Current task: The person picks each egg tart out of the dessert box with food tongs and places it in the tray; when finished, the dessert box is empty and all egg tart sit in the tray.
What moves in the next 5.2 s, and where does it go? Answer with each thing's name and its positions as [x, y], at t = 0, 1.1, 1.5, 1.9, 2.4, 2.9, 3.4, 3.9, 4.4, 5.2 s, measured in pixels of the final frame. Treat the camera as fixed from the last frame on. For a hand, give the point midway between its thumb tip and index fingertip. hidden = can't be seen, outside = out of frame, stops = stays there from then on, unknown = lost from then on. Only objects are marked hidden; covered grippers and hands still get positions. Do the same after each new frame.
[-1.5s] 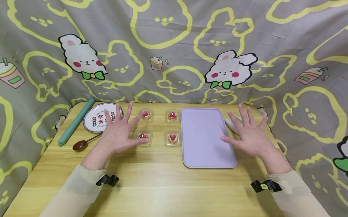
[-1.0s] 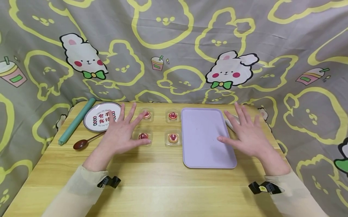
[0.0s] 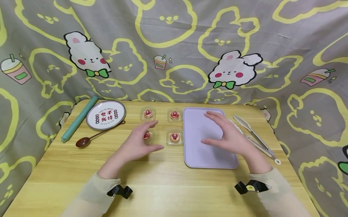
left hand: [160, 134] [169, 137] [171, 136] [173, 134] [174, 135] [175, 138] [174, 137] [172, 133] [171, 132] [175, 137]
right hand: [205, 128] [186, 134] [178, 136] [177, 135] [176, 135] [178, 135] [178, 135] [179, 134] [181, 132] [181, 138]

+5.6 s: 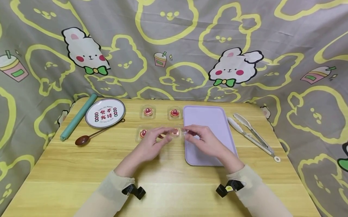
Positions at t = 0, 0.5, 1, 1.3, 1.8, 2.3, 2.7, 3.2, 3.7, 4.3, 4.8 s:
clear plastic dome lid: [175, 134] [175, 132] [175, 132] [175, 136] [175, 143] [175, 148] [175, 149] [173, 152] stops
left hand: [173, 133] [170, 130] [168, 126] [169, 132] [169, 143] [170, 149] [170, 151] [165, 148] [145, 137] [139, 133] [141, 134]
right hand: [183, 134] [181, 137] [184, 129] [182, 136] [180, 142] [179, 149] [179, 151] [180, 148] [176, 143] [153, 133] [146, 133]

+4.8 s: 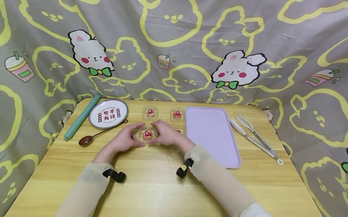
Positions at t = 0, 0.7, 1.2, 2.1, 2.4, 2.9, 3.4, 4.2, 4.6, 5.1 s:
clear plastic dome lid: [147, 135] [147, 134] [146, 134] [147, 134] [149, 132] [158, 131] [163, 136] [171, 136] stops
left hand: [144, 135] [144, 137] [144, 137] [144, 137] [143, 136] [141, 130] [157, 136] [166, 138] [164, 141] [166, 138]
right hand: [149, 133] [148, 135] [147, 135] [149, 136] [151, 134] [161, 132] [168, 136] [176, 138] [178, 140] [180, 138]

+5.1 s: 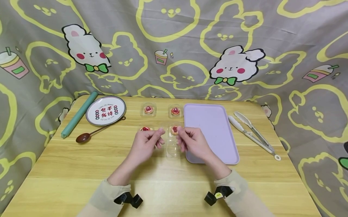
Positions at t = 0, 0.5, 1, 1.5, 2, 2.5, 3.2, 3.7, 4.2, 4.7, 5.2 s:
clear plastic dome lid: [170, 134] [170, 135] [169, 138] [151, 143] [141, 148] [142, 152] [147, 151] stops
left hand: [164, 135] [163, 127] [162, 138] [148, 143] [137, 149] [136, 153] [133, 149] [140, 138] [156, 121] [166, 113] [169, 110]
right hand: [177, 136] [176, 129] [173, 138] [158, 142] [149, 149] [148, 154] [154, 146] [169, 134] [180, 123] [184, 113] [181, 110]

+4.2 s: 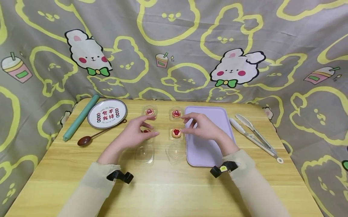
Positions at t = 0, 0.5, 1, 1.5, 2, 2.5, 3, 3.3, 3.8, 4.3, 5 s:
left hand: [157, 124] [167, 115] [170, 113] [173, 112] [175, 112] [175, 115] stops
right hand: [181, 126] [185, 115] [182, 112] [179, 112] stops

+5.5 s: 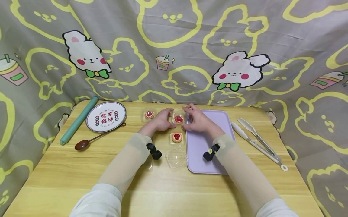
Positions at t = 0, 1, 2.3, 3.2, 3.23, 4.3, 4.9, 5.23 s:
clear plastic dome lid: [181, 116] [176, 126] [174, 140] [174, 144] [173, 145] [177, 182] [176, 179] [175, 179]
left hand: [175, 118] [173, 126] [169, 137] [167, 142] [167, 143] [171, 183] [169, 180] [166, 174]
right hand: [183, 117] [180, 128] [180, 142] [180, 142] [180, 143] [184, 184] [182, 181] [185, 175]

